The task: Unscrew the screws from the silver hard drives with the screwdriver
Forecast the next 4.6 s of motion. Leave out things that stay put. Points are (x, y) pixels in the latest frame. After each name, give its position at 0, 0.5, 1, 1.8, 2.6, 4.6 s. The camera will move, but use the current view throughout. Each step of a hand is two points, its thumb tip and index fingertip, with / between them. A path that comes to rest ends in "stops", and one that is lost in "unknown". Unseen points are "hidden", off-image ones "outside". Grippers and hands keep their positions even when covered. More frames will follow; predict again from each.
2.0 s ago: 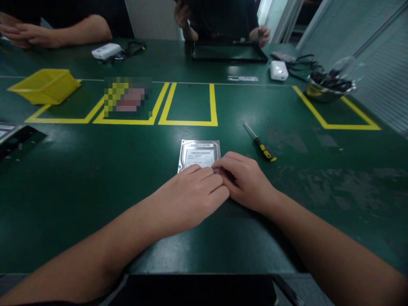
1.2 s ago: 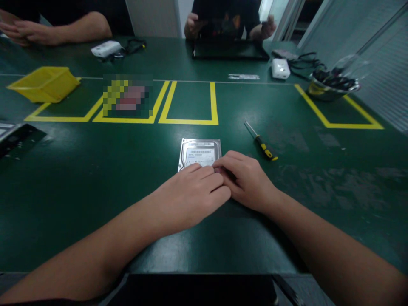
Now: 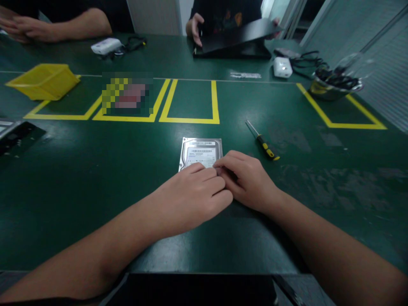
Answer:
black and yellow screwdriver: (264, 144) (264, 144) (264, 144) (262, 142) (280, 116) hidden
left hand: (221, 197)/(218, 199) (224, 197)/(220, 199) (228, 200)/(224, 202) (206, 162)/(205, 163) (226, 199)/(227, 200) (224, 198)/(221, 199)
right hand: (221, 171)/(214, 171) (222, 172)/(215, 171) (222, 173)/(215, 172) (265, 148)/(271, 146) (301, 106)/(304, 104) unknown

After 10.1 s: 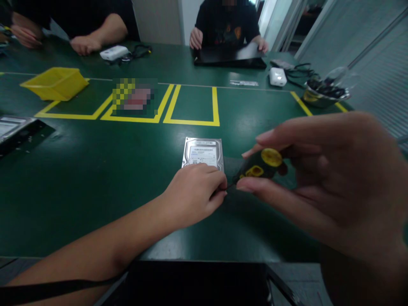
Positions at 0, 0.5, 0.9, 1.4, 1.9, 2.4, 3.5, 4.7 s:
black and yellow screwdriver: (249, 172) (240, 184) (241, 179) (243, 179) (244, 176) (243, 175) (245, 168) (230, 174)
left hand: (222, 191)/(220, 190) (204, 167)/(211, 167) (187, 145)/(190, 141) (186, 143)/(188, 139) (188, 142)/(188, 140) (187, 142)/(187, 139) (189, 143)/(188, 140) (189, 145)/(190, 141)
right hand: (246, 186)/(261, 155) (263, 190)/(253, 173) (259, 166)/(254, 153) (262, 169)/(255, 156) (261, 167)/(256, 155) (271, 183)/(256, 157) (276, 170)/(241, 134) (246, 168)/(221, 151)

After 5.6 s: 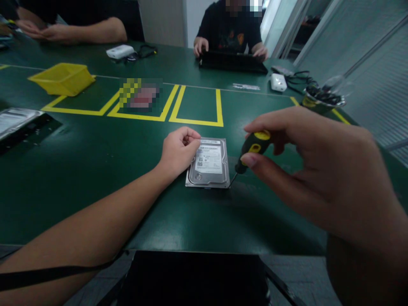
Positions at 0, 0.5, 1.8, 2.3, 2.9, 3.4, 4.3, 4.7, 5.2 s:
black and yellow screwdriver: (246, 159) (265, 121) (238, 140) (238, 140) (238, 143) (242, 140) (234, 130) stops
left hand: (198, 144)/(199, 140) (197, 143)/(199, 140) (198, 143)/(200, 140) (198, 144)/(201, 142) (198, 141)/(200, 138) (189, 138)/(194, 132) (190, 140)/(196, 130) (193, 135)/(195, 136) (194, 136)/(194, 139)
right hand: (246, 160)/(244, 136) (277, 119)/(284, 99) (237, 148)/(239, 142) (235, 148)/(238, 141) (241, 150)/(240, 144) (243, 145)/(245, 142) (236, 138)/(235, 130) (237, 139)/(237, 127) (232, 144)/(229, 138)

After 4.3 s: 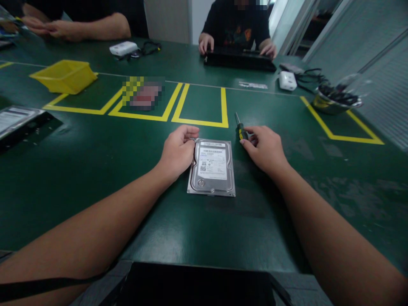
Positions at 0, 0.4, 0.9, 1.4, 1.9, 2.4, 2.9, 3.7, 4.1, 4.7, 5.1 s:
left hand: (193, 143)/(200, 133) (196, 138)/(199, 138) (197, 138)/(198, 141) (199, 136)/(199, 141) (188, 124)/(190, 131) (195, 134)/(195, 138) (193, 137)/(196, 141) (196, 140)/(198, 141) stops
right hand: (243, 141)/(242, 132) (244, 143)/(245, 129) (239, 149)/(235, 142) (242, 148)/(238, 141) (243, 148)/(240, 141) (242, 149)/(239, 142) (243, 149)/(240, 142) (243, 149)/(239, 143) (243, 149)/(240, 144) (242, 149)/(240, 139) (239, 145)/(236, 135)

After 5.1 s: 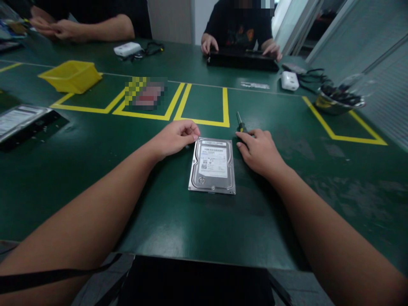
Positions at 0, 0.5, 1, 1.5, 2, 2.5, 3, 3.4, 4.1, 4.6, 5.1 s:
black and yellow screwdriver: (242, 128) (271, 99) (207, 102) (205, 106) (204, 105) (203, 104) (198, 103) (197, 102) stops
right hand: (240, 144)/(237, 134) (283, 92)/(284, 83) (203, 77)/(210, 87) (202, 85)/(207, 94) (199, 85)/(206, 92) (198, 92)/(204, 76) (199, 81)/(192, 78) (197, 81)/(188, 77) (200, 83)/(181, 68) (189, 76)/(184, 74) (190, 72)/(188, 71)

